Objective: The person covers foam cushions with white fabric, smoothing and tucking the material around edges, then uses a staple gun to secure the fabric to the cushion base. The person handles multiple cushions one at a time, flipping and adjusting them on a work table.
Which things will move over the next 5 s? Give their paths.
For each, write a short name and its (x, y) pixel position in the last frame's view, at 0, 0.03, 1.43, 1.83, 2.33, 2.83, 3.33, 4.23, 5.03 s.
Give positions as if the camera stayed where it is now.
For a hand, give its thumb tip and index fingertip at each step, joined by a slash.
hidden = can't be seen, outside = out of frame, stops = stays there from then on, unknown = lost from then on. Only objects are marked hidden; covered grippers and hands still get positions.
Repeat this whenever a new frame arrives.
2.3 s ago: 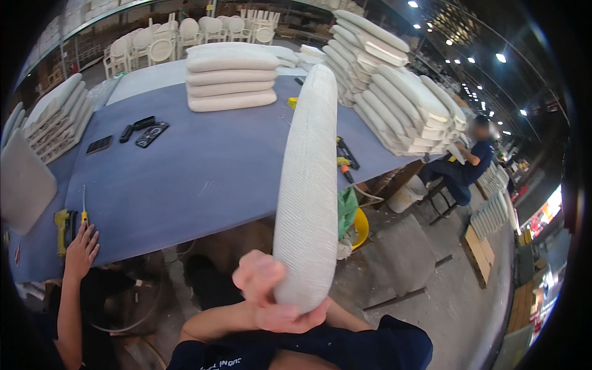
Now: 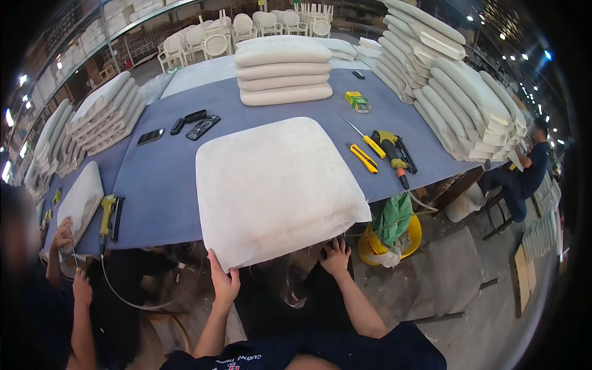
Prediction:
white fabric-covered seat cushion: (278, 188) (279, 189) (290, 186) (290, 186) (290, 186) (290, 186) (262, 188) (280, 184) (252, 190)
left hand: (231, 267)/(210, 250) (233, 268)/(211, 251) (255, 283)/(264, 290) (277, 249)/(280, 253) (254, 280)/(258, 276) (234, 278)/(237, 271) (195, 226)/(180, 209) (326, 218)/(327, 208) (336, 195)/(336, 198)
right hand: (320, 255)/(323, 246) (321, 254)/(323, 246) (347, 312)/(349, 312) (339, 287)/(338, 294) (336, 278)/(336, 285) (347, 285)/(347, 288) (348, 242)/(346, 235) (329, 232)/(333, 233) (327, 239)/(333, 239)

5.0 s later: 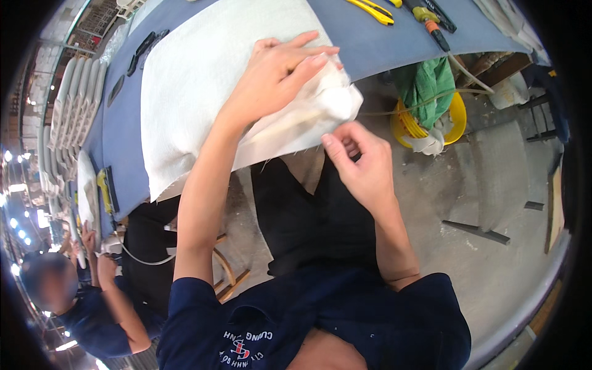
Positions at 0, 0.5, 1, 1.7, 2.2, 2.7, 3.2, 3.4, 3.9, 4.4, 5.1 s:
white fabric-covered seat cushion: (227, 88) (241, 82) (246, 81) (243, 90) (245, 74) (258, 74) (268, 84) (266, 88) (261, 84) (265, 90) (260, 88)
wad of white batting: hidden hidden (334, 122) (319, 140) (333, 142) (346, 86) (342, 97) (338, 130) (312, 123) (300, 124) (280, 148)
left hand: (325, 63)/(332, 68) (336, 57)/(343, 55) (336, 57)/(343, 57) (337, 57)/(344, 53) (326, 109)/(327, 77) (273, 86)/(265, 81) (277, 73)/(275, 71) (275, 75)/(273, 72) (277, 77)/(276, 73) (276, 73)/(276, 70) (274, 74)/(269, 71)
right hand: (327, 137)/(339, 136) (337, 82)/(365, 97) (330, 128)/(345, 139) (311, 127)/(327, 113) (310, 106)/(323, 100) (320, 76)/(339, 73) (314, 85)/(332, 90) (318, 105)/(325, 107) (287, 113)/(298, 114) (275, 107)/(291, 112) (261, 134)/(272, 136)

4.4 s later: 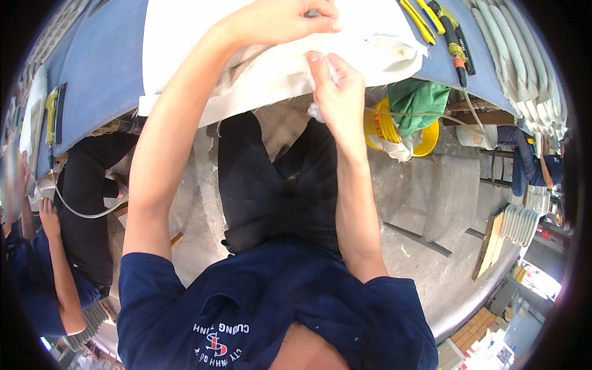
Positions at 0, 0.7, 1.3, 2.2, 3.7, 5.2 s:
white fabric-covered seat cushion: (268, 44) (260, 44) (270, 36) (271, 39) (260, 35) (284, 24)
wad of white batting: (324, 88) (295, 102) (290, 90) (253, 98) (203, 150) (356, 139)
left hand: (330, 29)/(326, 26) (332, 28)/(323, 23) (246, 62)/(234, 55) (242, 55)/(225, 52) (190, 45)/(191, 53) (173, 91)/(163, 102)
right hand: (308, 59)/(315, 73) (282, 81)/(288, 89) (270, 82)/(285, 69) (234, 81)/(249, 88) (193, 142)/(194, 143) (357, 145)/(362, 126)

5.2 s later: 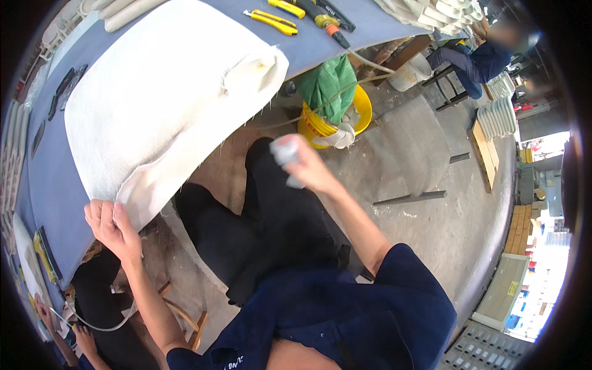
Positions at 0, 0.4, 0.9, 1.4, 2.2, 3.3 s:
white fabric-covered seat cushion: (166, 106) (167, 85) (162, 90) (150, 99) (173, 68) (185, 74)
wad of white batting: (287, 157) (347, 70) hidden hidden (336, 88) (336, 88)
left hand: (118, 203)/(117, 214) (123, 199)/(122, 211) (131, 197)/(128, 207) (78, 201)/(76, 209) (216, 117)/(239, 93) (219, 119)/(222, 78)
right hand: (288, 162)/(283, 143) (332, 75)/(340, 68) (326, 92)/(333, 75) (311, 91)/(307, 86) (242, 116)/(243, 129) (231, 150)/(244, 152)

